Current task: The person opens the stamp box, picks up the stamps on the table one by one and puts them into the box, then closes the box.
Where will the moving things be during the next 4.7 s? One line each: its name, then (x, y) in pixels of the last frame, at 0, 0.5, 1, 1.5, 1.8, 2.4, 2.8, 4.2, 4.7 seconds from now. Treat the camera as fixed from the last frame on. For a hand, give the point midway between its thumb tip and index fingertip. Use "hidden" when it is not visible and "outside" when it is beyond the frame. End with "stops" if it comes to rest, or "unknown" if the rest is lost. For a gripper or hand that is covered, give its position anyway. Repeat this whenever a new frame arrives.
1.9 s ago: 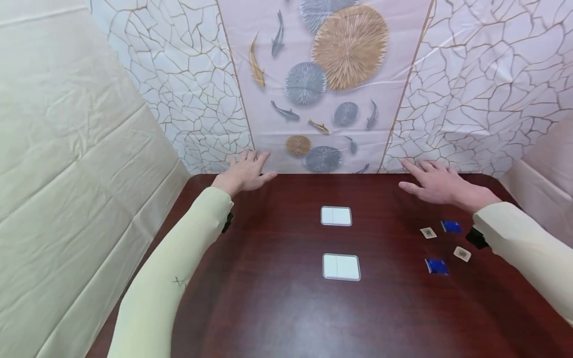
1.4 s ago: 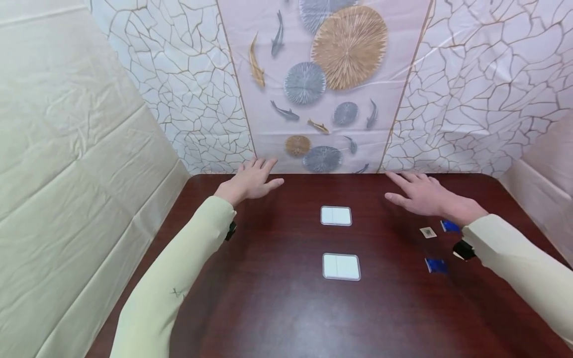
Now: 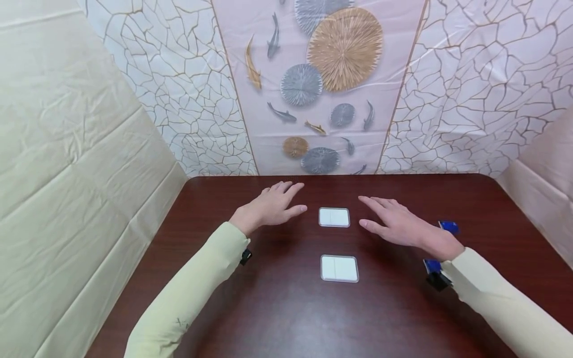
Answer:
left hand: (310, 195) (321, 215) (331, 242) (334, 256) (336, 261) unknown
right hand: (365, 210) (364, 218) (358, 233) (350, 250) (348, 258) (347, 264) (344, 266) stops

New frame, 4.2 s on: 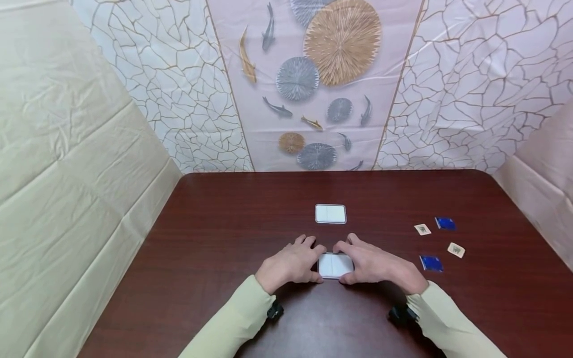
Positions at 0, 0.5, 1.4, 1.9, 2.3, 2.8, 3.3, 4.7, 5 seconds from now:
clear plastic box lid: (337, 266) (336, 265) (337, 265) (340, 263) (344, 260) (343, 252) (343, 242) (334, 239) (333, 239)
right hand: (342, 266) (342, 266) (344, 265) (350, 262) (352, 259) (351, 251) (350, 243) (339, 238) (340, 239)

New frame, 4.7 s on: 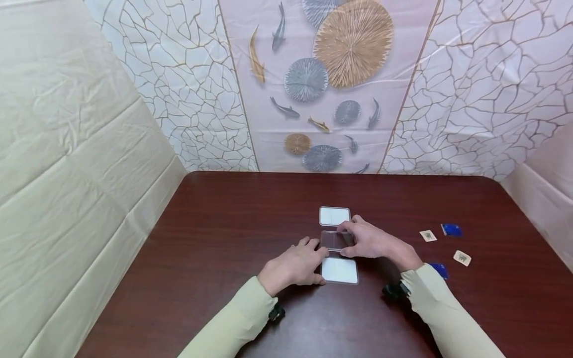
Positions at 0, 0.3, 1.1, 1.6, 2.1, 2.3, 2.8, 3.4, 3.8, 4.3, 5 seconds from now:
left hand: (331, 267) (331, 268) (331, 268) (330, 267) (327, 262) (327, 256) (328, 241) (330, 224) (329, 218) stops
right hand: (344, 241) (344, 242) (344, 244) (344, 242) (349, 241) (350, 238) (351, 229) (352, 215) (347, 215) (344, 214) (340, 216)

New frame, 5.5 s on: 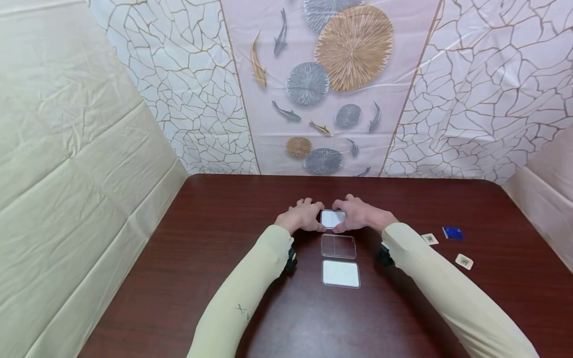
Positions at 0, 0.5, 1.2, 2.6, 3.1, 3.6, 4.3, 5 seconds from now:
clear plastic box lid: (335, 219) (335, 219) (335, 219) (339, 213) (340, 204) (337, 200) stops
right hand: (337, 219) (337, 219) (338, 220) (343, 213) (344, 205) (340, 199) stops

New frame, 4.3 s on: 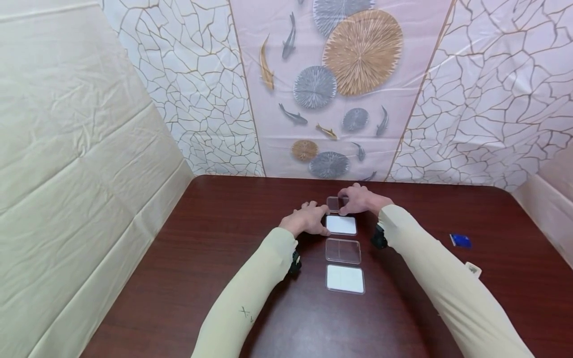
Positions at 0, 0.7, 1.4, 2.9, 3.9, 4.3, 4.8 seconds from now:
right hand: (343, 204) (345, 202) (353, 208) (382, 224) (406, 216) (414, 211) (425, 213)

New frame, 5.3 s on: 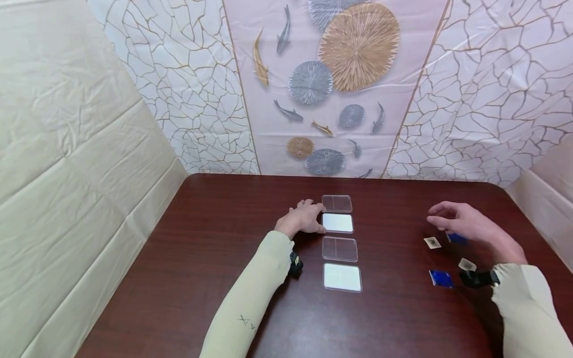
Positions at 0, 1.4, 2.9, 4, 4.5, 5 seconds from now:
small beige stamp: (432, 243) (431, 243) (430, 242) (429, 241) (414, 236) (395, 230)
right hand: (430, 216) (433, 240) (432, 240) (430, 238) (417, 233) (399, 227)

